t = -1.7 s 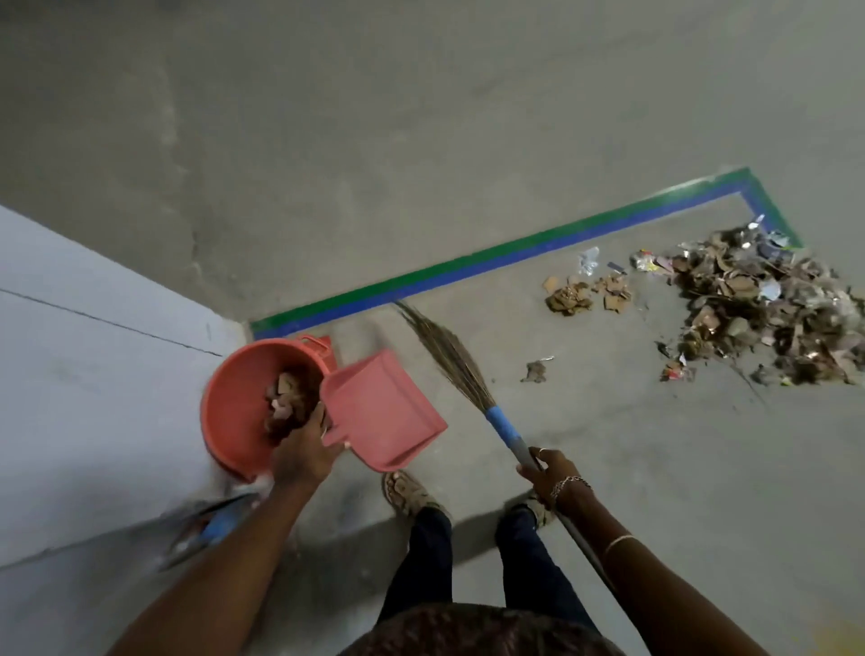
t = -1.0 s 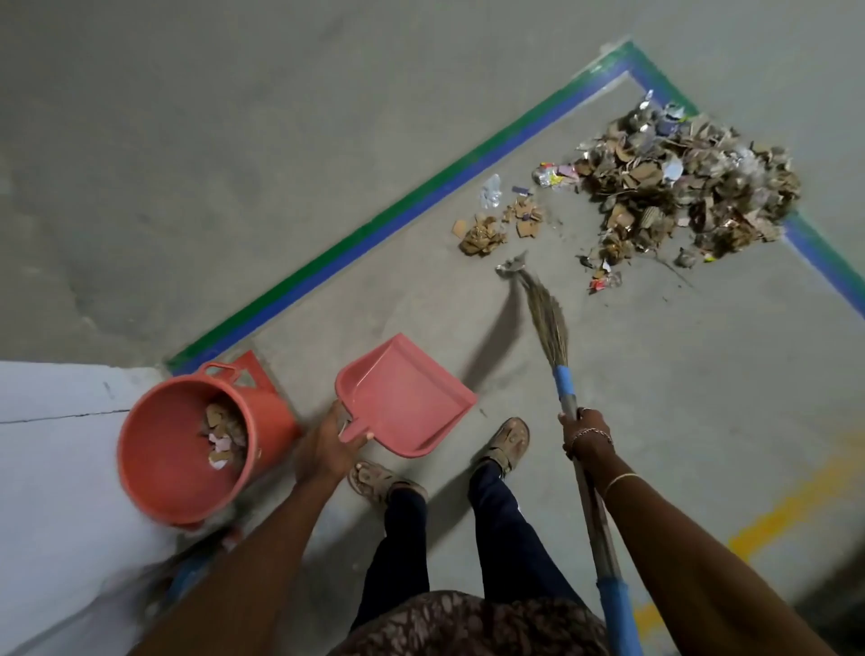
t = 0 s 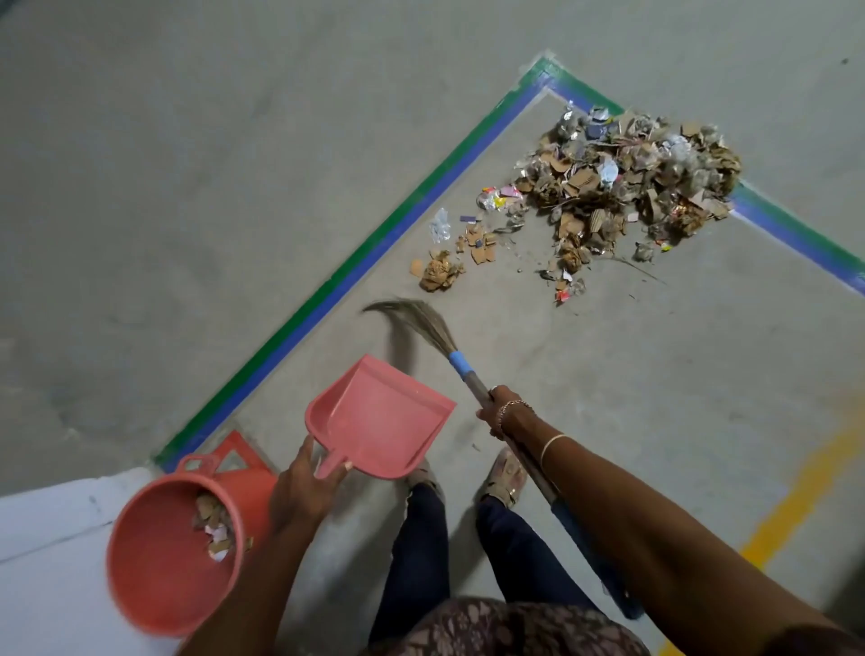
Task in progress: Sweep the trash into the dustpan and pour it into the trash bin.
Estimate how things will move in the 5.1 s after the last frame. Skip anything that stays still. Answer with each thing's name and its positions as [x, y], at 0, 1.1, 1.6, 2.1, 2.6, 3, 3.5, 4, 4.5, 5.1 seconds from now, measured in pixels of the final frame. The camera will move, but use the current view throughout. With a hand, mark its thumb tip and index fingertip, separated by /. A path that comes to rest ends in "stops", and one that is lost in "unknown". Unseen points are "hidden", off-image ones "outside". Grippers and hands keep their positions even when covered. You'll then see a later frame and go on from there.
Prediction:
pink plastic dustpan: [378, 419] [341, 290] [352, 272] [342, 270] [374, 263] [356, 263] [313, 283] [259, 292] [287, 298] [366, 277]
grass broom with blue and grey handle: [476, 385] [421, 297] [499, 278] [430, 242] [510, 238] [441, 276] [404, 247] [326, 218] [416, 240] [525, 300]
pile of cardboard, paper and plastic scraps: [626, 183] [626, 183] [580, 117] [593, 108] [615, 141] [610, 169] [610, 169] [610, 169] [596, 171] [604, 179]
left hand: [353, 458]/[317, 434] [315, 314]/[284, 288] [320, 291]/[291, 268] [312, 289]/[281, 265] [343, 283]/[309, 261] [325, 280]/[294, 256] [288, 315]/[251, 297] [248, 328]/[220, 302] [270, 343]/[245, 325] [338, 305]/[304, 278]
right hand: [479, 414]/[489, 410] [426, 321]/[436, 318] [493, 298]/[498, 304] [426, 260]/[431, 265] [497, 256]/[501, 260] [437, 294]/[440, 303] [393, 270]/[396, 276] [316, 215]/[324, 220] [403, 244]/[405, 250] [513, 309]/[516, 320]

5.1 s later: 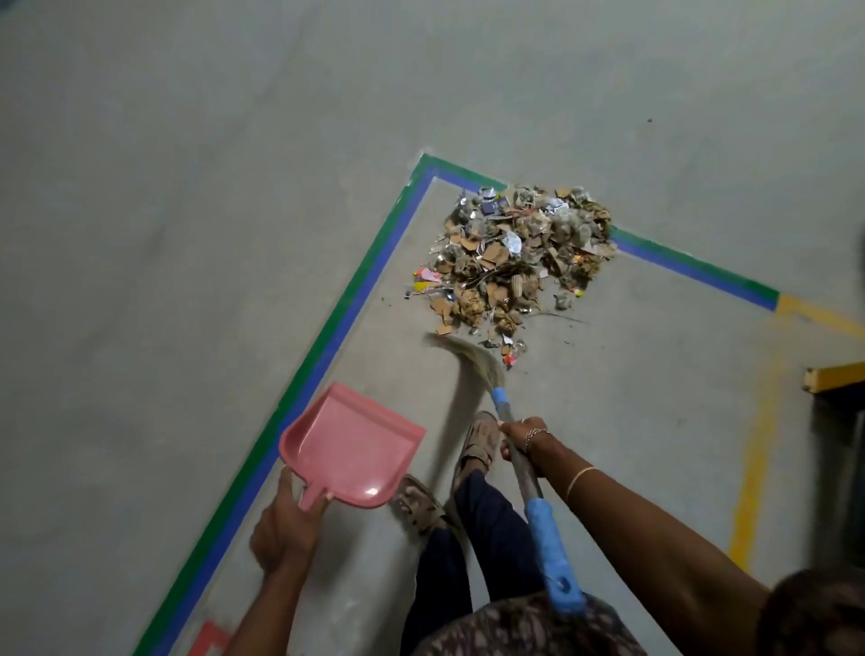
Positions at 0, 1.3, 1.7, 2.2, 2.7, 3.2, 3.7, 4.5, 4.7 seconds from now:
pink plastic dustpan: [350, 446] [520, 463] [487, 433] [414, 403] [416, 371] [460, 345] [472, 337] [466, 332] [461, 337]
grass broom with blue and grey handle: [507, 417] [687, 410] [596, 401] [474, 341] [540, 321] [584, 306] [598, 277] [581, 334] [572, 342]
pile of cardboard, paper and plastic scraps: [516, 257] [547, 252] [535, 248] [535, 248] [528, 237] [527, 241] [527, 241] [527, 247] [522, 253]
left hand: [332, 492]/[284, 470] [511, 499]/[449, 482] [478, 471]/[422, 456] [399, 437]/[349, 427] [401, 395]/[364, 383] [449, 360]/[421, 355] [469, 349]/[449, 350] [457, 348]/[441, 341] [455, 347]/[439, 337]
right hand: [498, 428]/[504, 438] [697, 447]/[701, 437] [606, 431]/[610, 433] [473, 355]/[480, 357] [576, 354]/[563, 348] [623, 338]/[627, 340] [637, 309]/[632, 291] [640, 359]/[624, 337] [633, 363]/[616, 340]

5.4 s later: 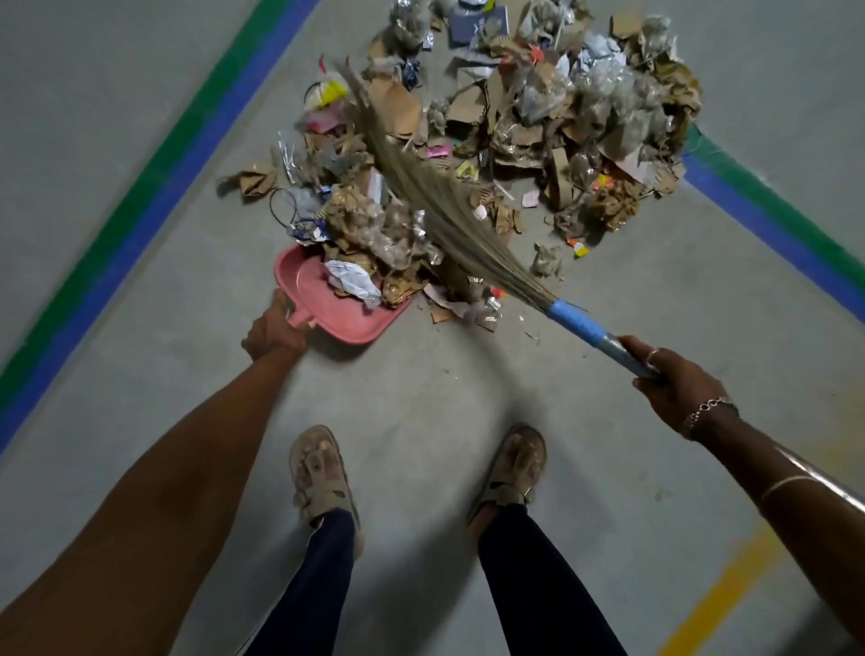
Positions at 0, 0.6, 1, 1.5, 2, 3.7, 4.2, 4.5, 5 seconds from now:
pink plastic dustpan: [338, 295] [343, 299] [301, 300] [125, 446] outside hidden hidden hidden outside
grass broom with blue and grey handle: [551, 307] [578, 348] [605, 378] [686, 495] outside hidden hidden hidden outside
pile of cardboard, paper and plastic scraps: [500, 149] [393, 219] stops
clump of crumpled paper and plastic scraps: [374, 248] [365, 261] [317, 247] [128, 340] outside hidden hidden hidden outside
left hand: [311, 322]/[289, 300] [323, 326]/[292, 297] [283, 348]/[225, 306] [115, 552]/outside outside unknown
right hand: [636, 385]/[626, 337] [672, 453]/[666, 397] [737, 524]/[729, 448] outside unknown

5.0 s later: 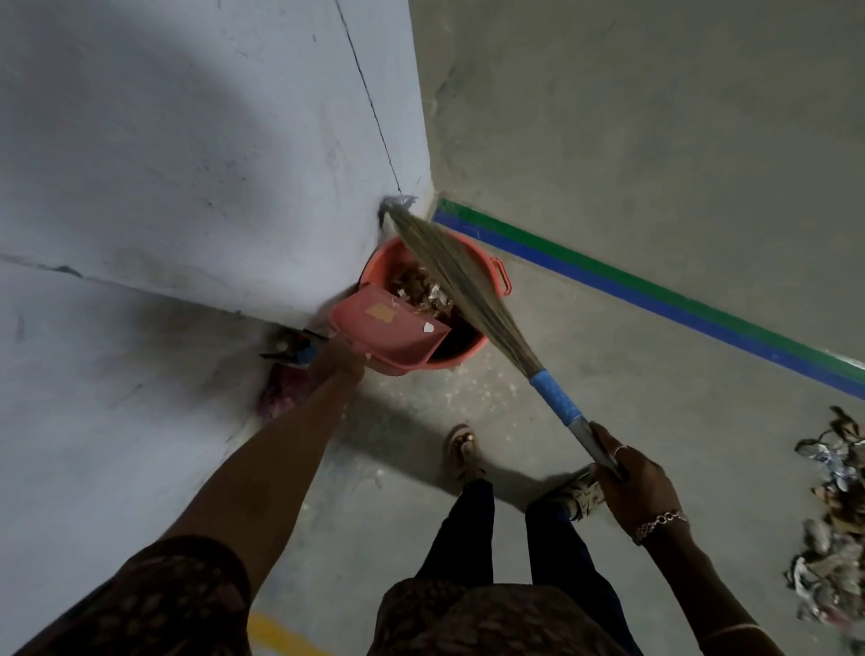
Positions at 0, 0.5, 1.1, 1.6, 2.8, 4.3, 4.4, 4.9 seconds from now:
pink plastic dustpan: [388, 329] [400, 333] [401, 338] [398, 325] [459, 225] [680, 280] [680, 290] [725, 354]
grass broom with blue and grey handle: [538, 376] [555, 406] [570, 441] [584, 467] [579, 228] [737, 393] [747, 408] [847, 512]
left hand: [364, 346]/[349, 345] [362, 344]/[359, 349] [365, 339]/[354, 339] [384, 348]/[369, 340] [434, 262]/[402, 241] [642, 285]/[625, 254] [640, 294]/[624, 266] [685, 347]/[675, 321]
right hand: [595, 472]/[596, 426] [608, 495]/[607, 450] [626, 527]/[619, 479] [651, 555]/[639, 504] [600, 252]/[593, 244] [726, 412]/[728, 419] [728, 421]/[726, 430] [802, 503]/[799, 513]

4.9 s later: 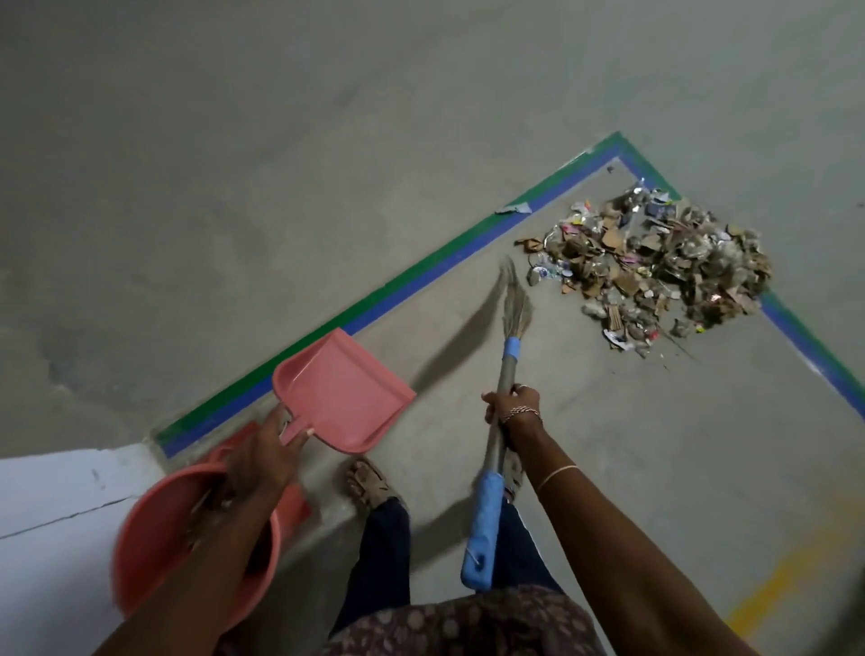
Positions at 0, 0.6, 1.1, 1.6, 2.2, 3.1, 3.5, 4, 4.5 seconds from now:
pink plastic dustpan: [342, 391] [464, 341] [498, 271] [491, 191] [538, 188] [625, 295] [655, 341] [716, 423] [785, 436]
grass broom with blue and grey handle: [508, 372] [577, 330] [613, 293] [595, 207] [657, 245] [761, 371] [796, 389] [863, 473] outside
pile of cardboard, paper and plastic scraps: [651, 266] [651, 266] [651, 266] [651, 266] [744, 175] [791, 229] [800, 248] [844, 276] outside
left hand: [310, 427]/[291, 415] [443, 374]/[420, 356] [476, 288]/[452, 272] [468, 193]/[446, 178] [519, 184]/[502, 176] [612, 310]/[585, 299] [642, 361]/[614, 344] [703, 444]/[674, 428] [782, 454]/[745, 444]
right hand: [486, 400]/[499, 399] [573, 357]/[574, 354] [623, 339]/[617, 322] [580, 225]/[587, 220] [669, 284]/[666, 270] [814, 416]/[784, 392] [831, 436]/[813, 409] outside outside

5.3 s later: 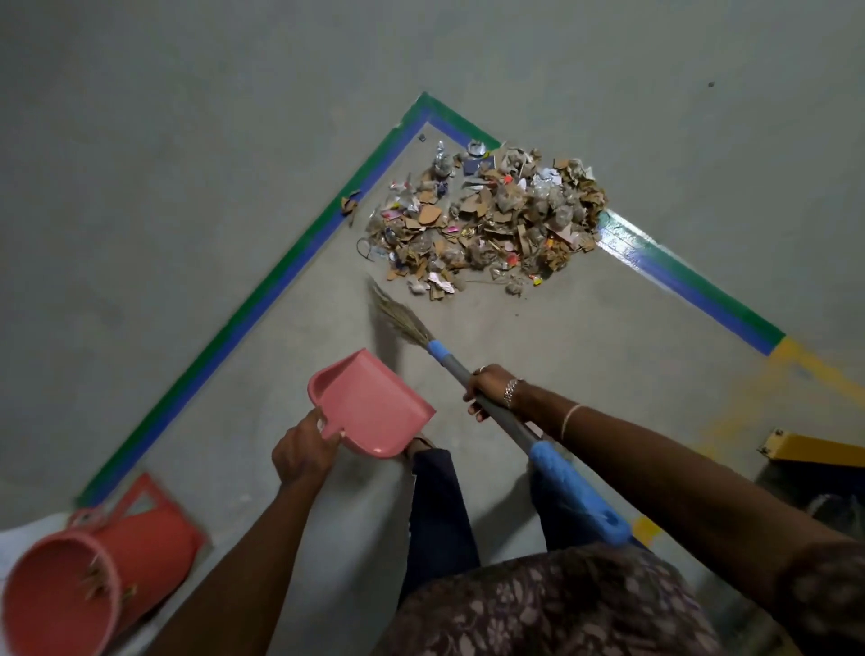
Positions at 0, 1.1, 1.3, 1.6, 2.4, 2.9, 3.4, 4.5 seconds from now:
pink plastic dustpan: [369, 404] [245, 401] [233, 418] [224, 378] [209, 281] [190, 272] [204, 288] [289, 262]
grass broom with blue and grey handle: [457, 369] [327, 345] [317, 354] [317, 309] [265, 246] [296, 213] [313, 283] [444, 284]
pile of cardboard, paper and plastic scraps: [484, 220] [484, 220] [484, 220] [484, 220] [440, 201] [453, 199] [430, 197] [437, 185]
left hand: [344, 427]/[324, 416] [218, 438]/[199, 423] [209, 459]/[188, 443] [199, 416]/[180, 400] [175, 309]/[168, 291] [154, 285]/[152, 289] [171, 299]/[163, 293] [261, 274]/[248, 260]
right hand: [473, 397]/[470, 398] [326, 381]/[341, 356] [315, 380]/[328, 358] [313, 332]/[325, 324] [252, 275]/[271, 259] [289, 217]/[289, 216] [313, 310]/[325, 291] [440, 303]/[449, 320]

